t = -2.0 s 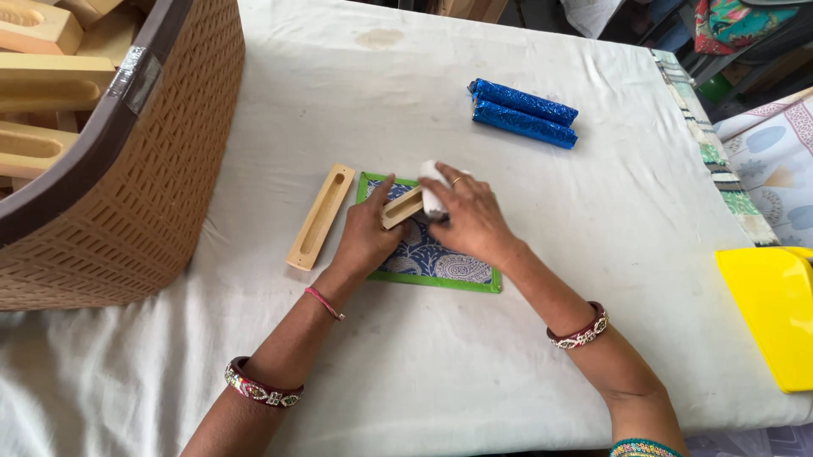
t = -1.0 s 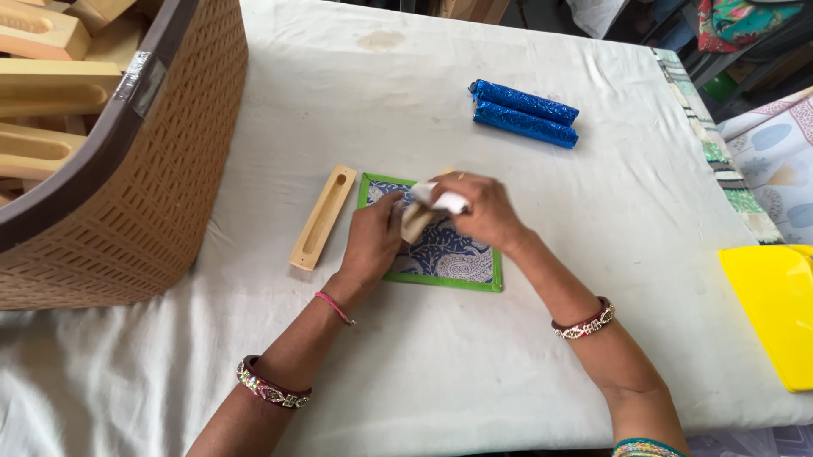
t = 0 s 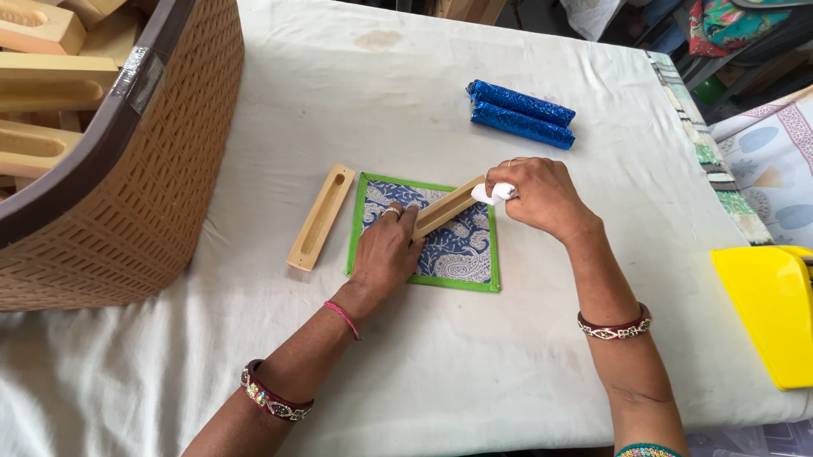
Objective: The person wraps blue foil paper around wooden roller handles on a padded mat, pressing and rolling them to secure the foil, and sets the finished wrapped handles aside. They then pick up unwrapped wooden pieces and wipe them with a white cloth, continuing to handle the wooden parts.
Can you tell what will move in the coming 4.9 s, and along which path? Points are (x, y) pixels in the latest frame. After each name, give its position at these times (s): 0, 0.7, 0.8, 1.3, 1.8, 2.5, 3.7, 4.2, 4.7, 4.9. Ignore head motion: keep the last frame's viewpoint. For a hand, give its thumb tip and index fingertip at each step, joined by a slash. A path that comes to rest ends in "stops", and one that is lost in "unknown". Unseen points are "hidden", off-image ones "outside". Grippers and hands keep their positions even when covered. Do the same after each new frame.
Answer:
grooved wooden case half: (446, 209) (440, 213) (445, 212) (433, 198) (435, 192) (420, 193) (435, 195) (448, 204) (446, 209) (431, 205)
white cloth: (493, 192) (472, 202) (482, 199) (482, 167) (414, 219) (402, 233) (463, 226) (505, 150) (567, 145) (599, 201)
left hand: (419, 242)/(411, 204) (417, 238)/(416, 204) (416, 238)/(417, 204) (410, 210)/(405, 206) (414, 232)/(400, 215) (380, 199)/(400, 208) (408, 213)/(406, 200) (422, 237)/(424, 217) (422, 225)/(421, 212) (410, 213)/(413, 207)
right hand: (509, 194)/(488, 192) (475, 208)/(463, 207) (485, 203)/(473, 200) (483, 183)/(468, 166) (426, 232)/(404, 207) (411, 251)/(392, 225) (466, 229)/(450, 221) (501, 165)/(492, 143) (565, 162)/(562, 136) (599, 204)/(600, 177)

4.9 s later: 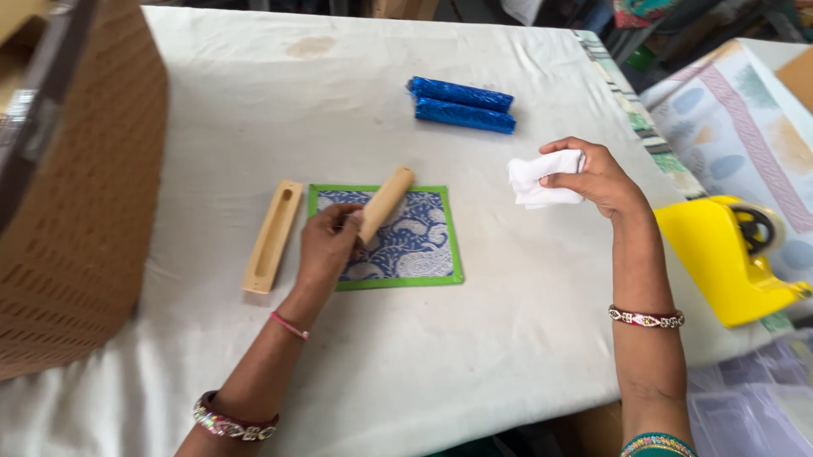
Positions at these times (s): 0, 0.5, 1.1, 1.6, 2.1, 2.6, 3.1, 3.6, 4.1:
grooved wooden case half: (382, 206) (386, 199) (381, 206) (381, 206) (382, 216) (395, 207) (392, 207) (364, 239) (366, 240)
grooved wooden case half: (272, 237) (272, 237) (274, 230) (329, 215) (395, 270) (389, 260) (381, 242) (365, 246) (367, 248)
white cloth: (545, 178) (573, 196) (581, 204) stops
left hand: (363, 217)/(366, 210) (378, 234)/(361, 209) (298, 213)/(263, 197) (344, 214)/(346, 209) (398, 265)/(390, 214) (343, 278)/(335, 251) (333, 254)/(332, 209) (333, 254)/(333, 211) (331, 255)/(334, 221)
right hand: (545, 181)/(543, 154) (566, 221)/(578, 188) (446, 203)/(443, 189) (416, 211)/(411, 192) (403, 210)/(384, 187) (406, 224)/(408, 198) (397, 224)/(389, 181) (372, 258)/(369, 223) (377, 263)/(370, 225)

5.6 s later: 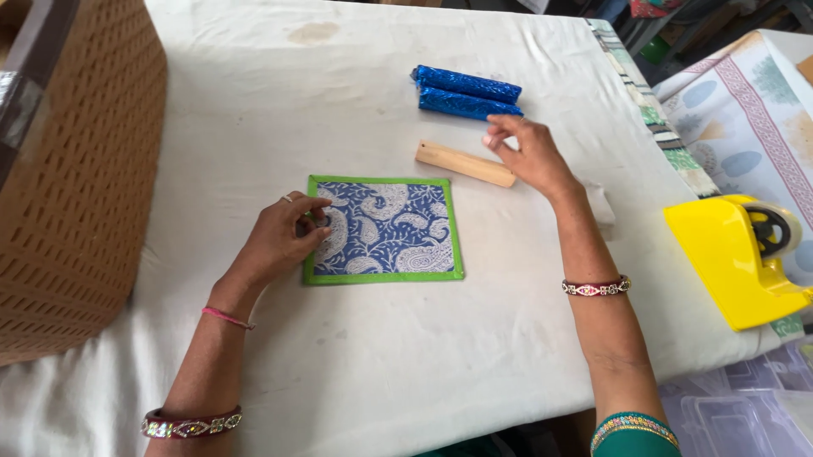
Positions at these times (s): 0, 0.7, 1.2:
right hand: (482, 145)/(489, 121) (462, 181)/(463, 146) (457, 182)/(460, 143)

